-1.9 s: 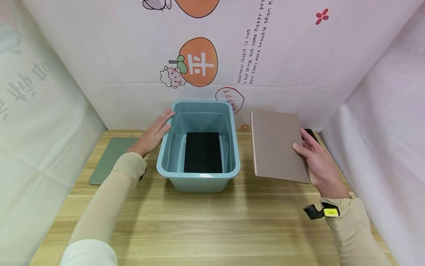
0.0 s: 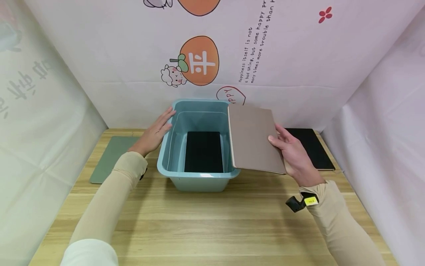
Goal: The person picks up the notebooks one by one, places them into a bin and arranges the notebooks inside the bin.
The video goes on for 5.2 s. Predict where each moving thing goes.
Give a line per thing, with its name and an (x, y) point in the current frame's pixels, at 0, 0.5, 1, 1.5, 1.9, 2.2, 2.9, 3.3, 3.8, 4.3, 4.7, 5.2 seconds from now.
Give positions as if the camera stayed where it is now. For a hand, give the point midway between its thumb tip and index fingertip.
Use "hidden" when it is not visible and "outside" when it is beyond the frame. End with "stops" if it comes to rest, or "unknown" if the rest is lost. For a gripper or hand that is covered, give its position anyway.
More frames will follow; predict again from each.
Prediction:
brown notebook: (255, 138) (247, 137) (242, 135) (238, 133) (235, 128) (232, 126) (227, 122) (222, 120) (217, 119) (212, 120) (209, 121) (206, 121)
right hand: (275, 128) (267, 127) (263, 125) (258, 122) (256, 118) (253, 116) (247, 112) (243, 112) (239, 111) (234, 109) (231, 109) (228, 107)

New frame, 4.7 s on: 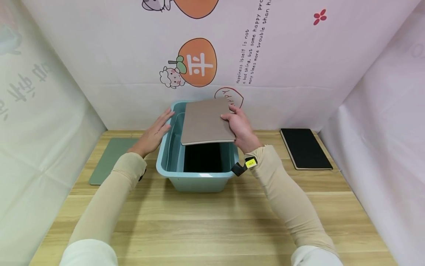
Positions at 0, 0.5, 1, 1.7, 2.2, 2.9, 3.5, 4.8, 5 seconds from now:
brown notebook: (207, 121) (204, 121) (204, 122) (202, 123) (202, 125) (202, 128) (200, 132) (203, 153) (203, 153)
right hand: (229, 110) (226, 108) (225, 108) (224, 110) (222, 111) (220, 112) (218, 116) (210, 124) (210, 123)

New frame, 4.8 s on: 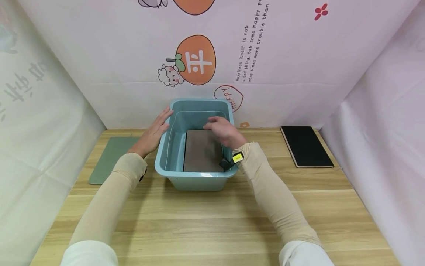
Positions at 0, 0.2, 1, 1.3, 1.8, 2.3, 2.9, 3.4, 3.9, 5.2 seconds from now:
right hand: (210, 123) (209, 122) (206, 116) (206, 114) (203, 115) (206, 113) (210, 116) (222, 114) unknown

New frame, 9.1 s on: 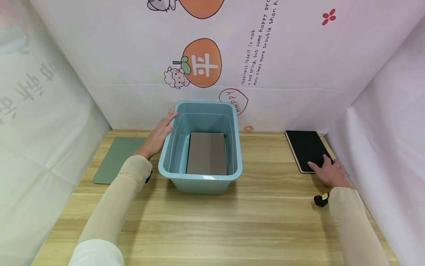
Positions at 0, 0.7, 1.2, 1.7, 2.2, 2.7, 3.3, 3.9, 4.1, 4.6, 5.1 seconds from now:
right hand: (323, 158) (325, 159) (326, 159) (328, 160) (330, 161) (331, 159) (328, 155) (328, 152) (328, 153) (327, 152) (326, 150)

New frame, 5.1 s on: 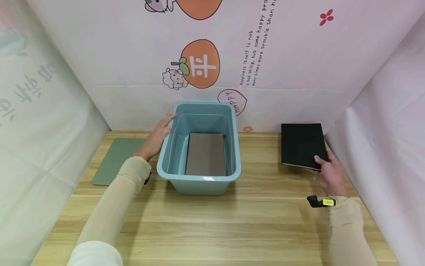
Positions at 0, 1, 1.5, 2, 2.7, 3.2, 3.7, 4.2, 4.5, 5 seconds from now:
black notebook: (303, 146) (300, 139) (298, 135) (296, 131) (290, 128) (286, 124) (279, 121) (270, 121) (263, 122) (251, 125)
right hand: (325, 150) (321, 144) (322, 141) (321, 137) (315, 133) (309, 130) (304, 126) (297, 125) (288, 126) (276, 128)

